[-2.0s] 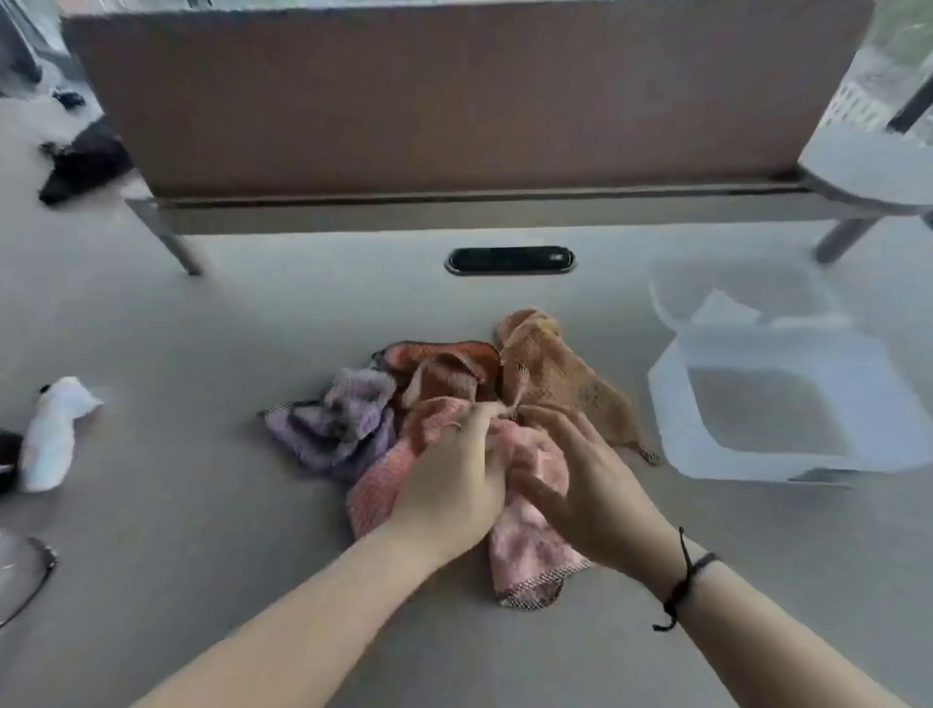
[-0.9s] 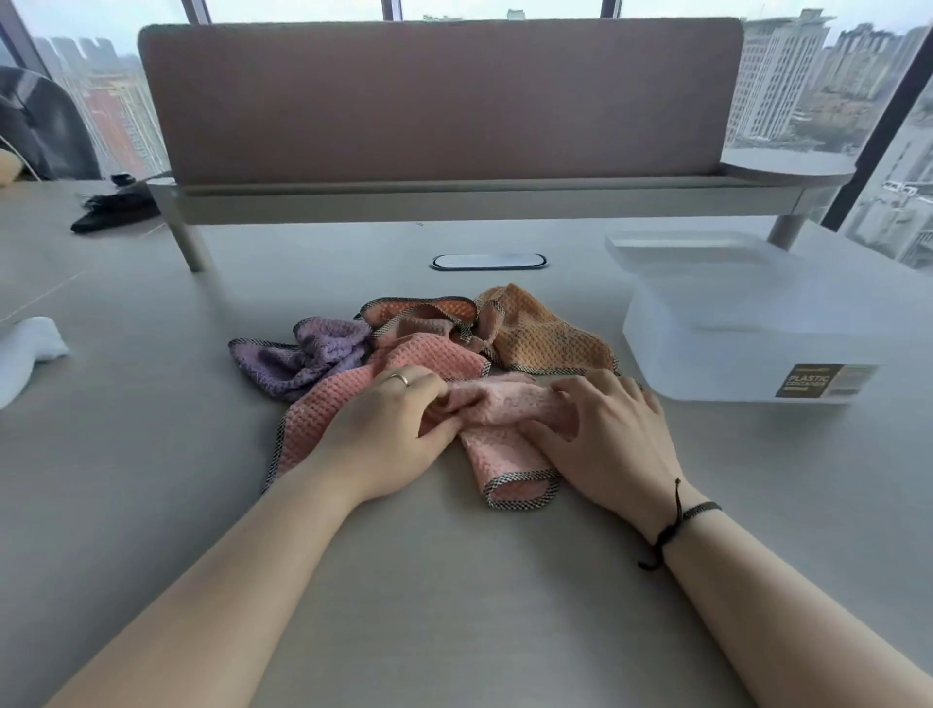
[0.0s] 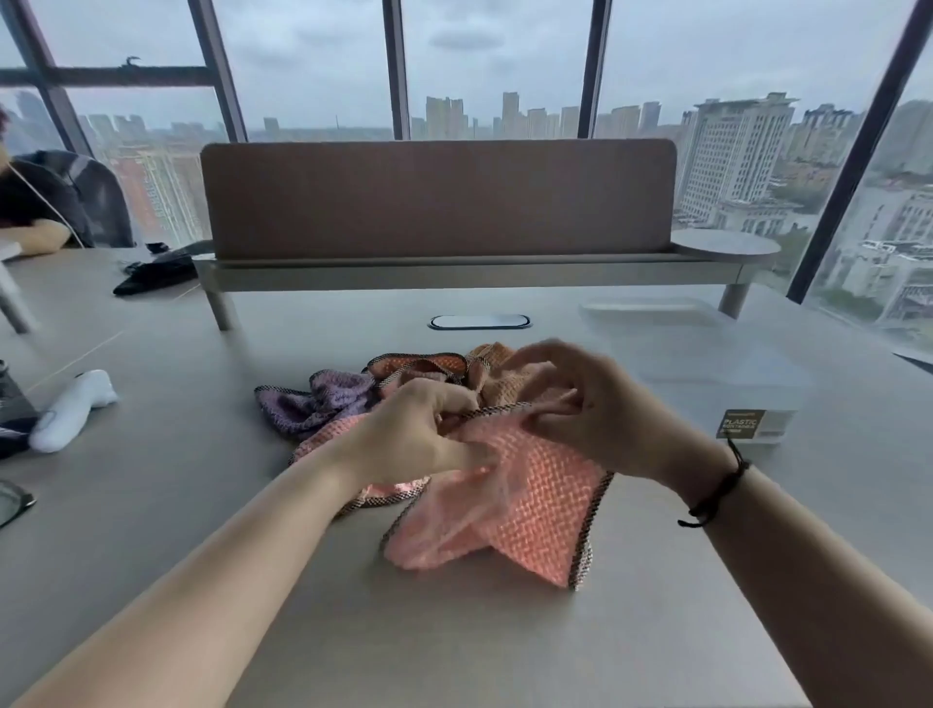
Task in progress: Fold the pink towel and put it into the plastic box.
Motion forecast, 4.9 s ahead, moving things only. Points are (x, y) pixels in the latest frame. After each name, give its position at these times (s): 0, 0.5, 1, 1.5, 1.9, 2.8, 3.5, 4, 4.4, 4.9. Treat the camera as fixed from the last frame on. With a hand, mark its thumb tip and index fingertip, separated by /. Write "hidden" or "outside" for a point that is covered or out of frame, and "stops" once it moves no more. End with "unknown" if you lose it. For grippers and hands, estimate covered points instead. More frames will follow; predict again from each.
light pink towel: (503, 496) (501, 411) (504, 523) (512, 534) (515, 523) (514, 558) (515, 569) (519, 585) (519, 586) (500, 596)
left hand: (499, 456)/(476, 454) (406, 319)/(406, 315) (416, 576)/(417, 568) (424, 576)/(417, 586) (434, 532)/(422, 535) (428, 491)/(416, 464) (396, 497)/(418, 500) (407, 573)/(421, 558) (425, 594)/(419, 574) (433, 603)/(421, 593)
right hand: (527, 425)/(505, 376) (593, 325)/(617, 319) (587, 614)/(592, 595) (627, 599)/(624, 595) (609, 570)/(615, 555) (555, 488)/(571, 480) (583, 503)/(585, 485) (631, 564)/(609, 564) (602, 588)/(621, 567) (552, 622)/(582, 604)

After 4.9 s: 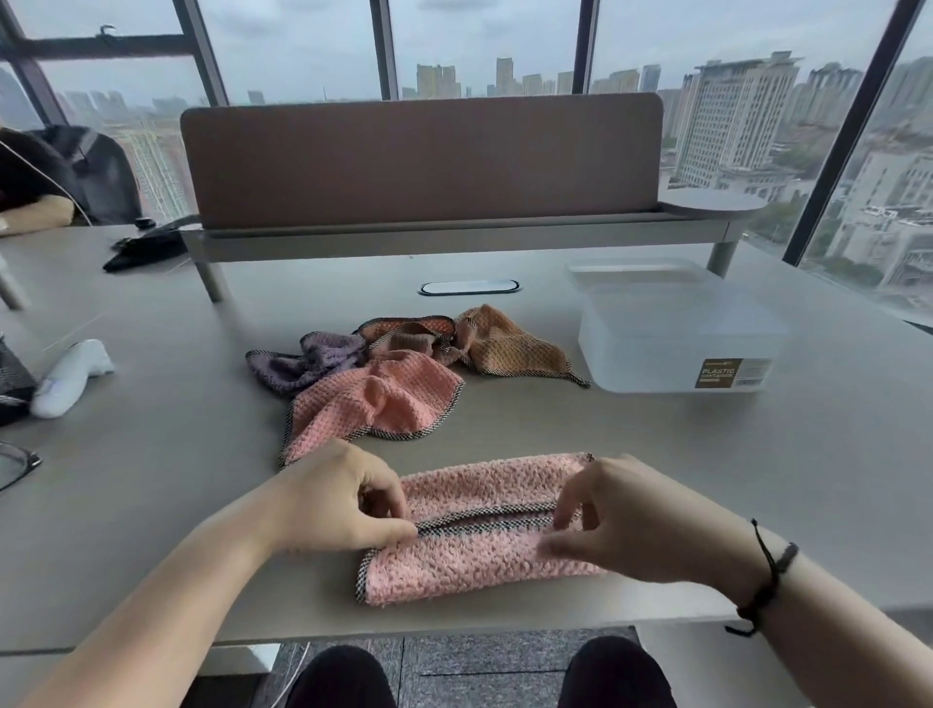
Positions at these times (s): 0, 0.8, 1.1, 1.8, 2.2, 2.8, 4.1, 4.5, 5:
light pink towel: (481, 527) (533, 494) (528, 493) (522, 486) (528, 474) (526, 476) (524, 464) (521, 460) (516, 471)
left hand: (419, 535)/(408, 527) (522, 478)/(499, 410) (513, 467)/(501, 411) (508, 617)/(496, 544) (506, 491)/(482, 503) (489, 488)/(475, 515) (512, 531)/(510, 489) (498, 495)/(496, 482) (485, 476)/(473, 461)
right hand: (527, 545)/(557, 532) (534, 505)/(514, 408) (533, 499)/(512, 432) (579, 529)/(607, 543) (567, 487)/(570, 481) (568, 488)/(577, 489) (568, 495)/(561, 504) (571, 500)/(563, 481) (553, 469)/(572, 452)

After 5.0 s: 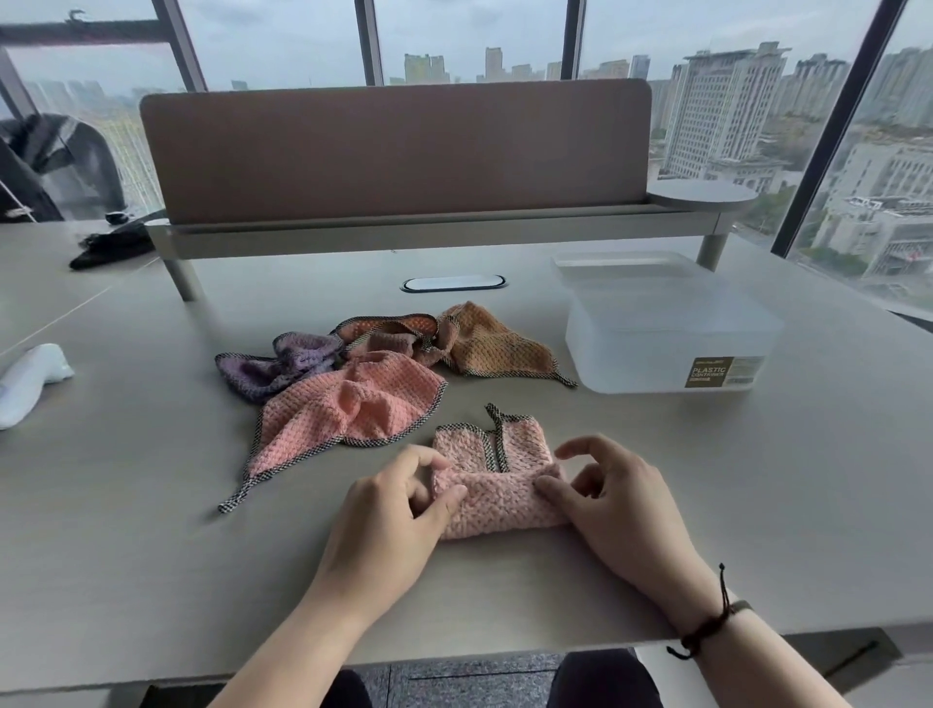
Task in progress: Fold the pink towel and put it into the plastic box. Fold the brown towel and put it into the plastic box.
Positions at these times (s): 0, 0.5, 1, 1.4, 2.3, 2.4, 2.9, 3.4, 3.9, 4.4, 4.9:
light pink towel: (497, 482) (500, 476) (495, 477) (499, 489) (542, 463) (560, 421) (630, 290) (600, 330) (605, 335) (603, 365) (603, 365)
tan brown towel: (488, 346) (488, 346) (488, 346) (488, 346) (488, 346) (488, 346) (488, 346) (488, 346) (488, 346) (488, 346) (461, 390)
left hand: (464, 489)/(452, 473) (505, 544)/(508, 493) (474, 528)/(488, 473) (462, 476)/(450, 462) (508, 433)/(499, 412) (531, 386)/(528, 366) (628, 250)/(637, 246) (594, 313)/(591, 317) (594, 327)/(593, 323) (534, 314)/(524, 299) (470, 436)/(462, 384)
right hand: (537, 479)/(557, 461) (543, 475)/(543, 476) (526, 507)/(519, 466) (534, 467)/(549, 458) (585, 478)/(595, 448) (605, 449)/(608, 412) (643, 297)/(655, 294) (621, 331)/(630, 345) (597, 332)/(611, 339) (591, 292)/(620, 316) (486, 424)/(492, 417)

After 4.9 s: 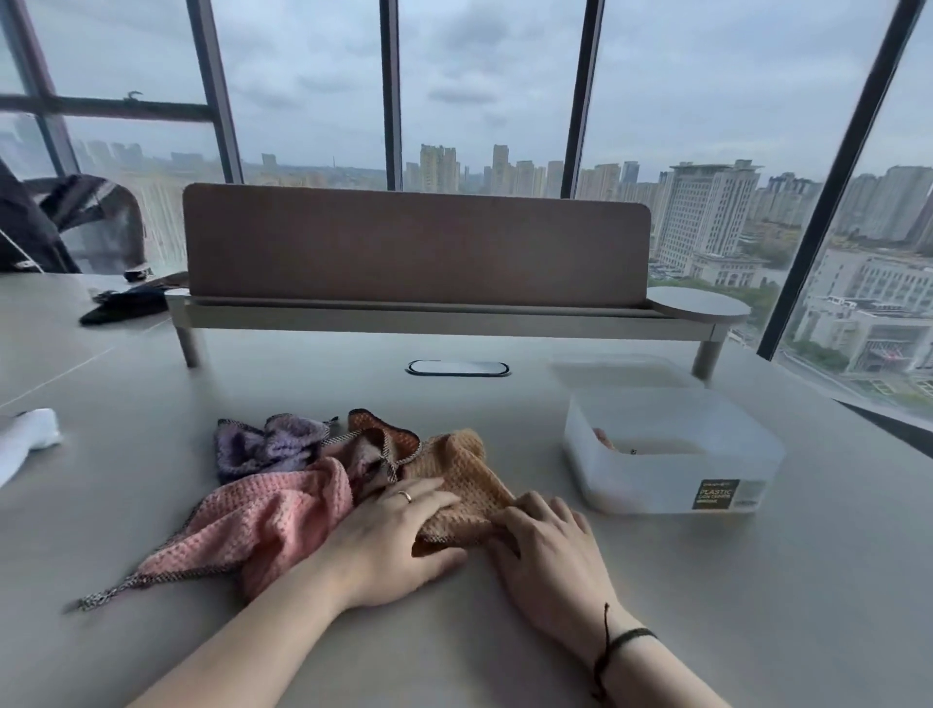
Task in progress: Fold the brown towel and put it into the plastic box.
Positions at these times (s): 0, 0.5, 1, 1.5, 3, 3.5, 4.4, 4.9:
tan brown towel: (459, 492) (452, 504) (437, 454) (447, 507) (454, 583) (448, 590) (448, 590) (453, 584)
left hand: (469, 552)/(462, 487) (405, 491)/(419, 487) (355, 366)/(353, 367) (313, 409)/(317, 405) (380, 563)/(349, 564) (362, 588)/(361, 548) (364, 683)/(347, 686) (359, 595)/(332, 637)
right hand: (485, 537)/(492, 526) (473, 524)/(492, 543) (526, 406)/(537, 405) (593, 422)/(580, 444) (510, 566)/(550, 542) (535, 690)/(542, 639) (563, 680)/(574, 682) (557, 650)/(550, 634)

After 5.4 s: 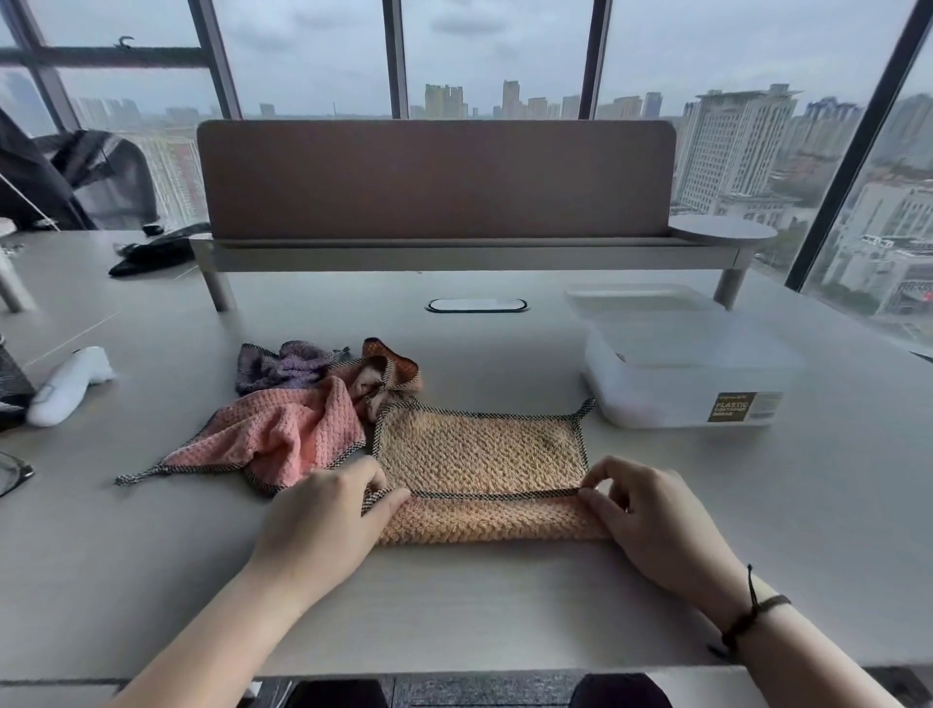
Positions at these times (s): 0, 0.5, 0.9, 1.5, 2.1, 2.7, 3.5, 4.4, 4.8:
tan brown towel: (483, 477) (486, 496) (496, 495) (509, 505) (509, 514) (508, 525) (506, 507) (505, 479) (507, 480)
left hand: (409, 496)/(383, 493) (462, 541)/(444, 531) (413, 475)/(409, 455) (424, 462)/(436, 411) (423, 461)/(437, 447) (411, 507)/(426, 494) (487, 591)/(502, 557) (501, 462)/(485, 408) (481, 545)/(489, 499)
right hand: (580, 494)/(585, 491) (539, 505)/(573, 508) (558, 517)/(578, 506) (585, 452)/(575, 428) (592, 462)/(575, 436) (603, 491)/(597, 484) (539, 447)/(559, 406) (532, 476)/(516, 433) (566, 524)/(543, 495)

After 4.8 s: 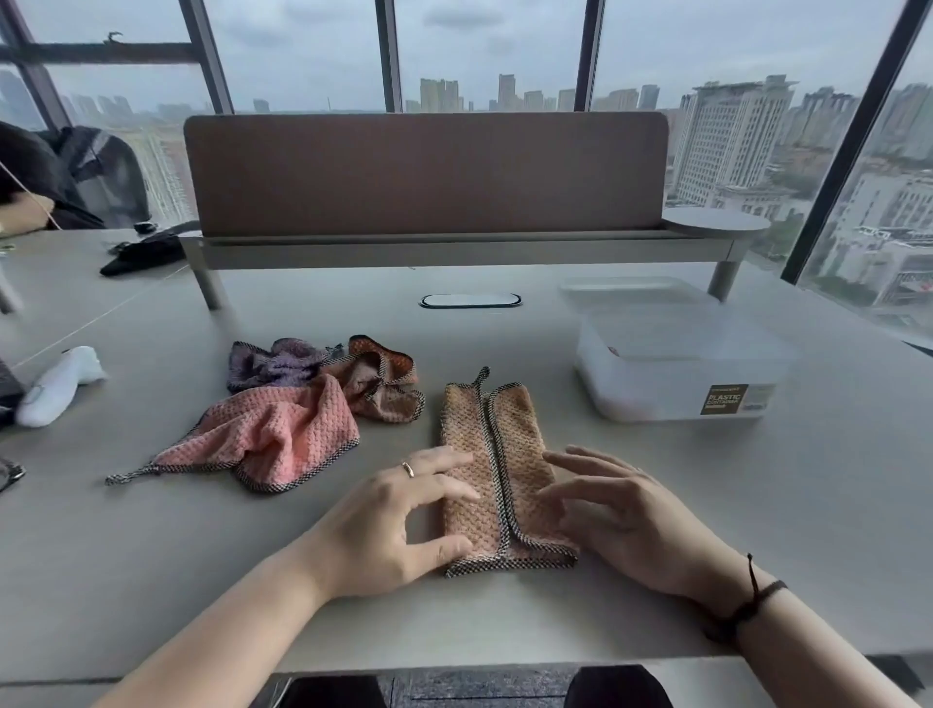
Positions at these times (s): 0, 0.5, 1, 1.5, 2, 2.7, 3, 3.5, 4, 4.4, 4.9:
tan brown towel: (497, 476) (497, 477) (498, 461) (499, 458) (500, 456) (497, 447) (495, 446) (497, 455) (497, 457) (494, 448) (497, 458)
left hand: (471, 542)/(480, 495) (472, 589)/(477, 524) (466, 494)/(463, 502) (470, 478)/(457, 476) (456, 495)/(482, 495) (463, 500)/(471, 479) (460, 480)/(463, 471) (466, 452)/(456, 449) (464, 454)/(455, 453) (498, 497)/(506, 456) (468, 482)/(474, 453)
right hand: (556, 520)/(533, 490) (571, 538)/(538, 521) (547, 482)/(545, 482) (539, 475)/(545, 454) (552, 495)/(535, 491) (524, 495)/(531, 489) (535, 494)/(537, 482) (537, 463)/(541, 455) (529, 449)/(546, 440) (507, 494)/(496, 457) (514, 487)/(521, 449)

